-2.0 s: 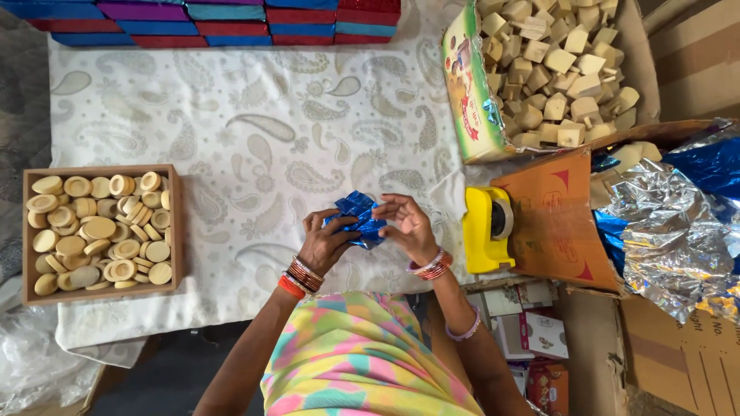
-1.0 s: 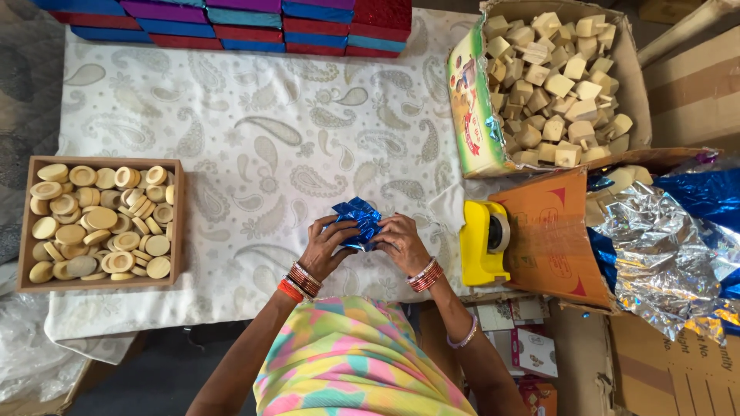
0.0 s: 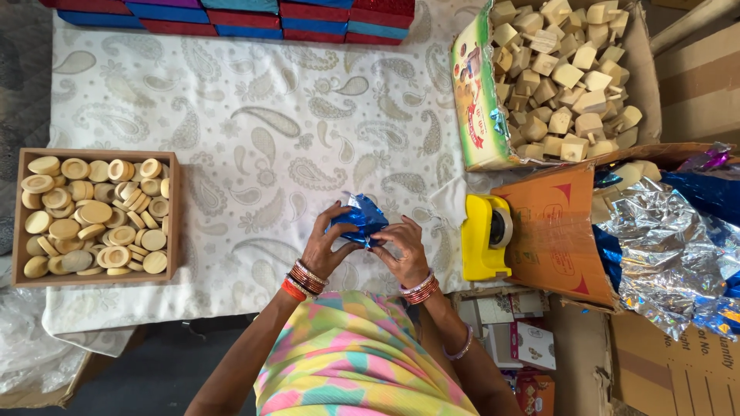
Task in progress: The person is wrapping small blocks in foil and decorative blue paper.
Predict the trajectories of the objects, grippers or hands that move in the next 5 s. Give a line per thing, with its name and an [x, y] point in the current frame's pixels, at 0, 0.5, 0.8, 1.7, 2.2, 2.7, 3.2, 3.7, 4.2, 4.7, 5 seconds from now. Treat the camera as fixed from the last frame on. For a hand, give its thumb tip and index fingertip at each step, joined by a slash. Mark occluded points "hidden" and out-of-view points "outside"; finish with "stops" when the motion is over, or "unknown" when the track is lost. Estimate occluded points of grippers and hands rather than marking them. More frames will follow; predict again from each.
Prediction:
left hand: [360, 248]/[355, 228] [365, 247]/[364, 225] [362, 245]/[363, 228] [355, 243]/[360, 222] [350, 241]/[342, 217] [345, 244]/[356, 223] [344, 241]/[362, 227] [345, 241]/[359, 232] [347, 236]/[352, 219] [348, 238]/[355, 223] [347, 241]/[353, 230]
right hand: [371, 249]/[375, 237] [372, 242]/[387, 233] [372, 248]/[381, 227] [400, 220]/[399, 201] [398, 238]/[399, 218] [384, 251]/[373, 234] [385, 252]/[372, 238] [365, 225]/[361, 202] [372, 230]/[363, 223] [378, 233]/[366, 232] [375, 227]/[369, 218]

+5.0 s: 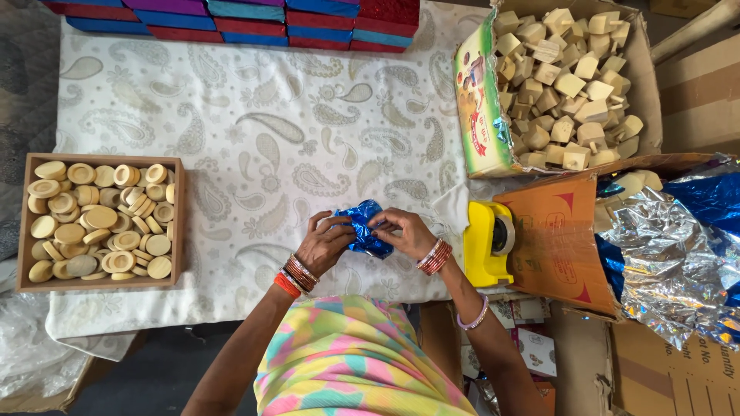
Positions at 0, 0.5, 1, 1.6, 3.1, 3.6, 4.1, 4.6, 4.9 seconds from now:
small box in blue foil wrap: [365, 229] [365, 232] [362, 235] [361, 230] [360, 237] [358, 243] stops
left hand: [349, 247]/[354, 237] [350, 258]/[355, 244] [349, 258]/[359, 246] [357, 256]/[356, 247] [352, 268]/[353, 258] [351, 287]/[350, 275] [352, 282]/[352, 271] [356, 286]/[354, 278] [357, 279]/[322, 243]
right hand: [377, 234]/[371, 225] [381, 269]/[370, 228] [387, 276]/[370, 240] [377, 251]/[372, 241] [378, 260]/[368, 250] [375, 280]/[368, 273] [370, 276]/[369, 270] stops

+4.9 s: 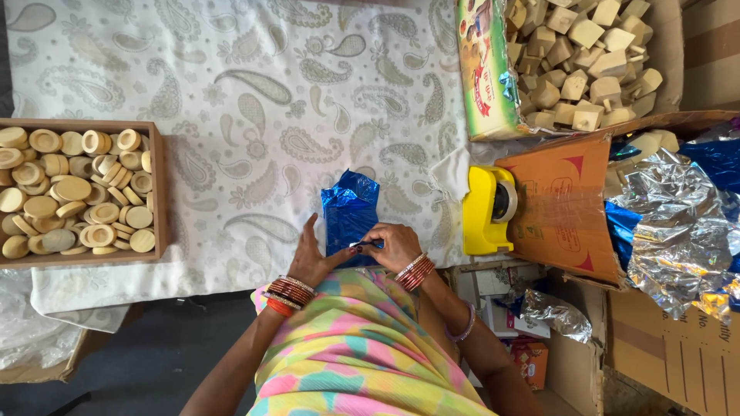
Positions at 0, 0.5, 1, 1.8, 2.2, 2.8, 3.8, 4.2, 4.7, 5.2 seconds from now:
small box in blue foil wrap: [350, 218] [348, 218] [348, 217] [349, 220] [351, 220] [358, 203] [374, 208] [360, 199] [351, 191] [354, 190]
left hand: [352, 254]/[314, 217] [353, 262]/[317, 213] [350, 263]/[319, 218] [351, 260]/[320, 218] [348, 253]/[320, 216] [350, 246]/[320, 190] [354, 225]/[346, 167] [352, 226]/[331, 197] [342, 218]/[322, 187] [345, 217]/[326, 179]
right hand: [361, 251]/[367, 245] [354, 259]/[361, 251] [351, 260]/[361, 224] [353, 246]/[361, 224] [360, 234]/[361, 226] [395, 200]/[379, 200] [421, 182]/[383, 172] [427, 224]/[399, 199] [406, 215]/[390, 185] [370, 194]/[379, 130]

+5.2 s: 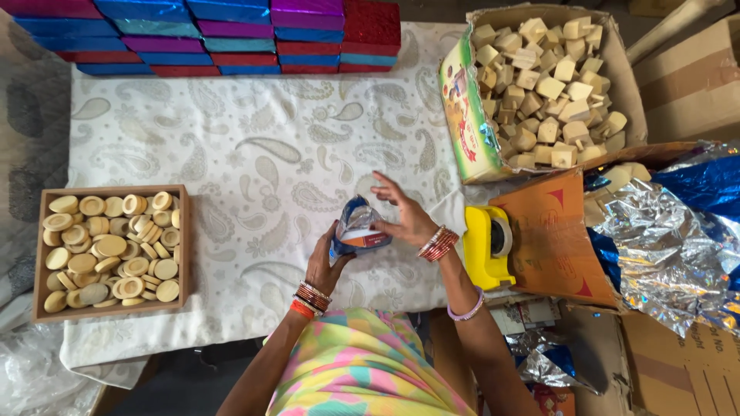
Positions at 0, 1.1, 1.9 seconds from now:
left hand: [353, 255]/[334, 221] [351, 256]/[327, 235] [357, 256]/[363, 240]
right hand: [373, 229]/[377, 173] [433, 215]/[411, 206] [411, 240]/[392, 221]

